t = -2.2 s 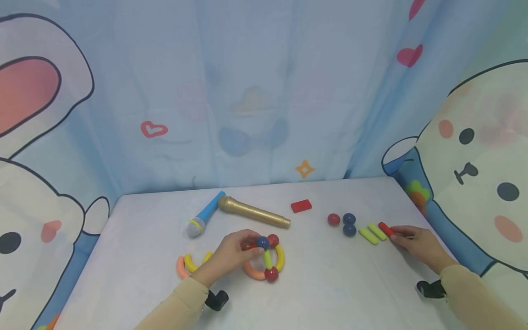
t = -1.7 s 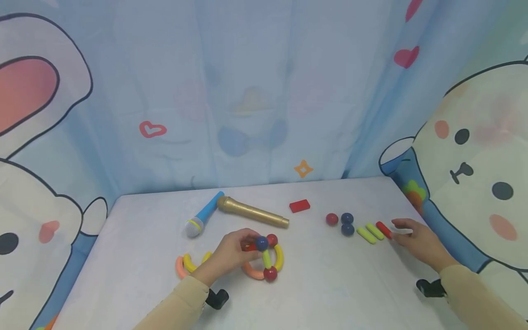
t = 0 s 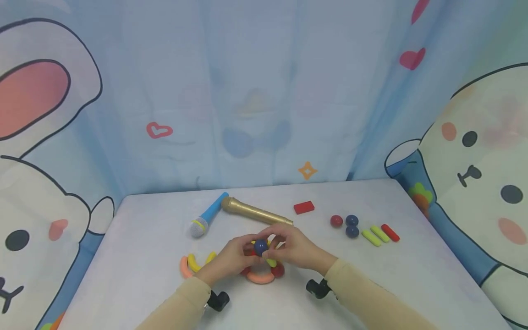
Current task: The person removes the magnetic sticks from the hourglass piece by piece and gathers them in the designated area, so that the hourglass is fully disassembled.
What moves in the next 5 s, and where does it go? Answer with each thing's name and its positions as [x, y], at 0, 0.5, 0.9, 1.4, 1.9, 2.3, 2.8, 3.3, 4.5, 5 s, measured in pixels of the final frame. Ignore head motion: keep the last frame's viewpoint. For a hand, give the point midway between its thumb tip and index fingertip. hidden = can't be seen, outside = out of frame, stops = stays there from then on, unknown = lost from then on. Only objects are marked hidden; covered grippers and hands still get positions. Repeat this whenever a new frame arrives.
blue magnetic ball: [261, 247] [261, 247] [262, 245] [277, 236] [306, 231] [314, 225] stops
lime green magnetic stick: [271, 261] [272, 262] [272, 262] [269, 259] [269, 260] [269, 260] [269, 260] [268, 260] [271, 257] [282, 256]
yellow curved magnetic stick: hidden hidden hidden [279, 256] [278, 252] [278, 252] [278, 252] [278, 252] [273, 246] [275, 252]
right hand: [276, 244] [274, 245] [274, 243] [289, 235] [316, 230] [325, 223] [328, 223] [327, 224] [287, 262] [298, 257]

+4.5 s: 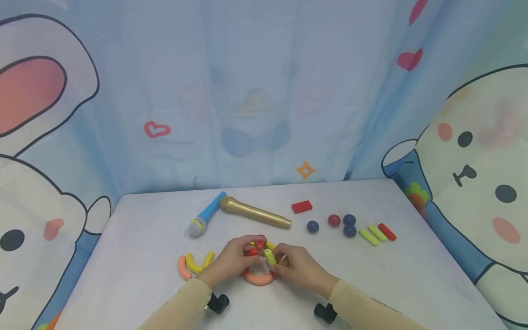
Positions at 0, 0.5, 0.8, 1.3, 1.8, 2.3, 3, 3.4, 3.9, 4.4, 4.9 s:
lime green magnetic stick: [270, 257] [281, 255] [324, 244] [371, 250] [369, 248] [373, 251] stops
red magnetic stick: [260, 246] [260, 246] [260, 245] [261, 245] [261, 245] [263, 250] [268, 241] [289, 237] [363, 258] stops
red magnetic stick: [252, 252] [253, 252] [252, 252] [252, 252] [252, 252] [253, 257] [246, 254] [243, 254] stops
red magnetic ball: hidden [276, 272] [276, 272] [275, 272] [275, 272] [275, 280] [267, 283] stops
yellow curved magnetic stick: [271, 246] [273, 251] [275, 253] [275, 253] [275, 253] [278, 266] [276, 266] [273, 264] [274, 265] [274, 265] [274, 260]
peach curved magnetic stick: [258, 280] [257, 281] [257, 281] [258, 281] [257, 281] [256, 286] [248, 284] stops
left hand: [281, 246] [280, 246] [280, 247] [280, 247] [280, 247] [282, 252] [274, 252] [269, 255] [267, 259] stops
right hand: [286, 261] [296, 256] [339, 247] [386, 256] [371, 251] [280, 246] [281, 243] [302, 242] [376, 266] unknown

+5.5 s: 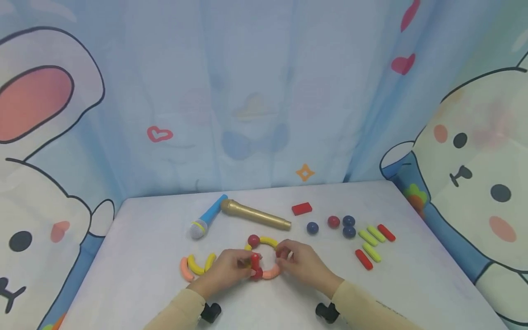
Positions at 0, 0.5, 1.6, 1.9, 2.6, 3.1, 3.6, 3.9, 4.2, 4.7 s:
red magnetic stick: [255, 261] [257, 260] [267, 255] [317, 252] [350, 260] stops
red magnetic ball: [257, 273] [255, 274] [257, 271] [257, 270] [264, 272] [266, 274] [264, 274] [267, 274] [269, 266] [290, 250]
yellow curved magnetic stick: [248, 248] hidden [249, 266] [248, 266] [253, 268] [252, 265] [252, 265] [253, 269] stops
peach curved magnetic stick: [272, 273] hidden hidden [275, 268] [280, 265] [280, 271] hidden hidden hidden [278, 266]
right hand: [289, 254] [271, 261] [279, 255] [327, 256] [355, 261] [283, 268] [276, 272] [278, 272] [279, 267] [300, 250]

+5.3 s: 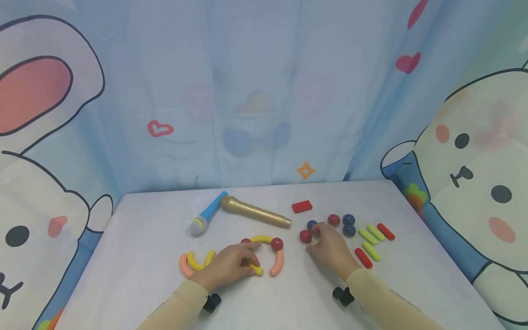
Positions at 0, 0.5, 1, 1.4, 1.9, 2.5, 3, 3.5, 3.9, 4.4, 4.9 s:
red magnetic ball: [277, 244] [278, 244] [275, 242] [275, 243] [275, 242] [277, 245] [264, 237] [257, 238] [254, 240] stops
red magnetic ball: [246, 242] [247, 244] [245, 244] [245, 242] [245, 243] [247, 247] [263, 268] [267, 268] [269, 268] [281, 263] [323, 244]
yellow curved magnetic stick: [262, 238] [262, 239] [260, 237] [260, 237] [260, 236] [262, 239] [254, 256] [256, 258] stops
yellow curved magnetic stick: [254, 268] [256, 266] [253, 266] [252, 269] [232, 271] [232, 273] hidden hidden hidden hidden hidden
peach curved magnetic stick: [279, 264] [279, 263] [277, 262] [276, 263] [278, 262] [280, 261] [277, 245] [273, 241] stops
left hand: [272, 266] [273, 264] [271, 264] [269, 268] [251, 267] [263, 244] [269, 256] [274, 256] stops
right hand: [323, 237] [296, 247] [288, 242] [286, 242] [288, 242] [293, 246] [292, 235] [281, 265] [280, 266] [291, 259] [333, 241]

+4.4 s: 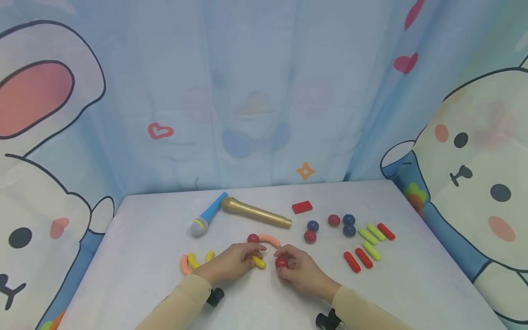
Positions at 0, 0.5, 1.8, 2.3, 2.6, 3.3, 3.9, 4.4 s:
red magnetic ball: [253, 240] [253, 240] [256, 242] [256, 243] [256, 244] [254, 243] [251, 243] [220, 214]
red magnetic ball: [281, 263] [323, 244] [323, 236] stops
yellow curved magnetic stick: [257, 261] [257, 262] [257, 268] [253, 269] [252, 269] [252, 269] [249, 269] [247, 270]
peach curved magnetic stick: [271, 239] [270, 241] [273, 246] [270, 248] [268, 248] [272, 248] stops
left hand: [275, 252] [275, 256] [274, 263] [271, 269] [270, 269] [270, 268] [267, 268] [264, 270]
right hand: [291, 259] [333, 241] [295, 239] [280, 243] stops

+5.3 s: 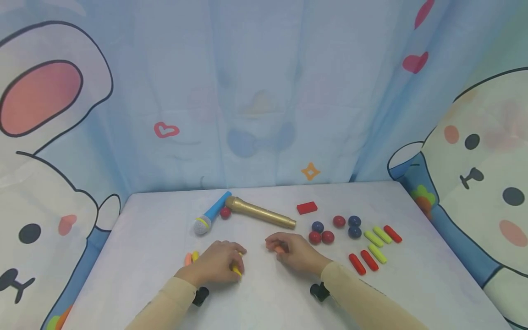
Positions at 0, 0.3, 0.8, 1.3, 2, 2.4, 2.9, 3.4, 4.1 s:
red magnetic ball: [225, 213] [225, 213] [225, 213] [225, 213] [225, 213] [225, 213] [223, 209] [220, 227] [267, 230]
peach curved magnetic stick: [280, 249] [279, 249] [274, 249] [271, 256] [258, 262] [250, 264] [248, 265] [244, 265] [238, 269]
left hand: [257, 271] [259, 263] [270, 258] [278, 266] [272, 273] [263, 274] [257, 280] [253, 280] [257, 277]
right hand: [286, 246] [285, 246] [287, 245] [286, 240] [275, 229] [258, 218] [246, 214] [237, 227] [277, 232]

